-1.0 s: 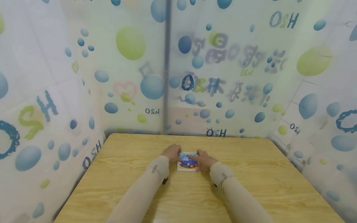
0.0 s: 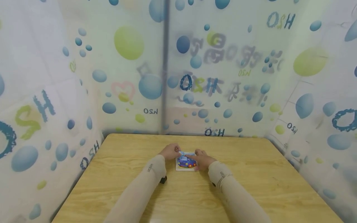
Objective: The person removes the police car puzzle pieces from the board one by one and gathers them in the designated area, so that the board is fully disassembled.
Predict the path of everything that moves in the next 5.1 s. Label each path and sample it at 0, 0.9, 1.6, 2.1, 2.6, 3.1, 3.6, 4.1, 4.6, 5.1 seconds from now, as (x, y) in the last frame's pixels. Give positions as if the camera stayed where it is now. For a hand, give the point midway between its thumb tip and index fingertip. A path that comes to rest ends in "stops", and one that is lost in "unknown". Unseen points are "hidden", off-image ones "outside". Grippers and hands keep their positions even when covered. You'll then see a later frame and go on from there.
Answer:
light blue corner puzzle piece: (182, 154) (173, 152) (165, 153) (164, 154) (164, 155) (165, 155) hidden hidden hidden hidden
left hand: (177, 154) (170, 150) (161, 152) (160, 152) (160, 153) (164, 152) (173, 155) (176, 160) stops

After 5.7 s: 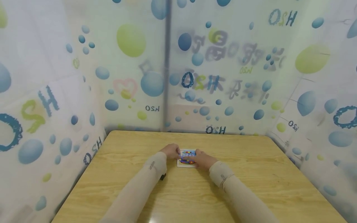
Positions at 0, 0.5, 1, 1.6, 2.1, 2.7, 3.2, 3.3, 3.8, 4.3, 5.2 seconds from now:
blue puzzle piece with car window: (183, 156) (183, 156) (183, 156) (183, 156) (183, 156) (182, 156) (183, 157) (182, 157) (182, 156) (175, 152) (165, 158)
left hand: (177, 157) (178, 155) (179, 156) (178, 156) (178, 156) (177, 156) (177, 155) (176, 155) (177, 155) (170, 151) (160, 155)

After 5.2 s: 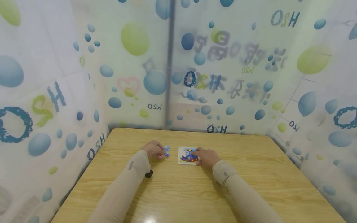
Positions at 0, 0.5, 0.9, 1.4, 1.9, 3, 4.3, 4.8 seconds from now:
left hand: (162, 152) (162, 155) (163, 156) (163, 156) (162, 158) (177, 158) (180, 159) (180, 157)

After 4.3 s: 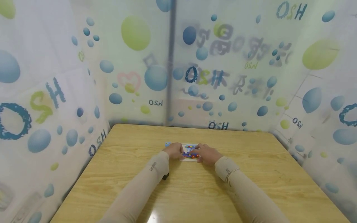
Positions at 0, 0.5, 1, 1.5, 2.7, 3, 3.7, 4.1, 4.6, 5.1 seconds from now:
dark blue puzzle piece with car bumper: (185, 155) (185, 153) (182, 151) (176, 153) (166, 163) stops
left hand: (181, 156) (181, 154) (178, 152) (171, 154) (162, 162) (162, 162) (162, 163) (162, 165) (162, 165) (168, 155)

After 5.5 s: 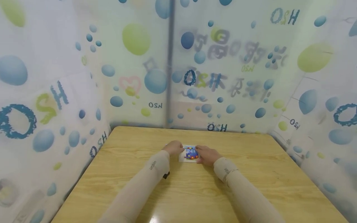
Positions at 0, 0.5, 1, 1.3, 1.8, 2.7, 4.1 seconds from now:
puzzle piece with police roof light: (190, 148) (190, 148) (190, 148) (190, 148) (189, 147) (183, 141) (163, 140)
left hand: (180, 151) (182, 151) (182, 149) (183, 149) (183, 147) (178, 141) (158, 139)

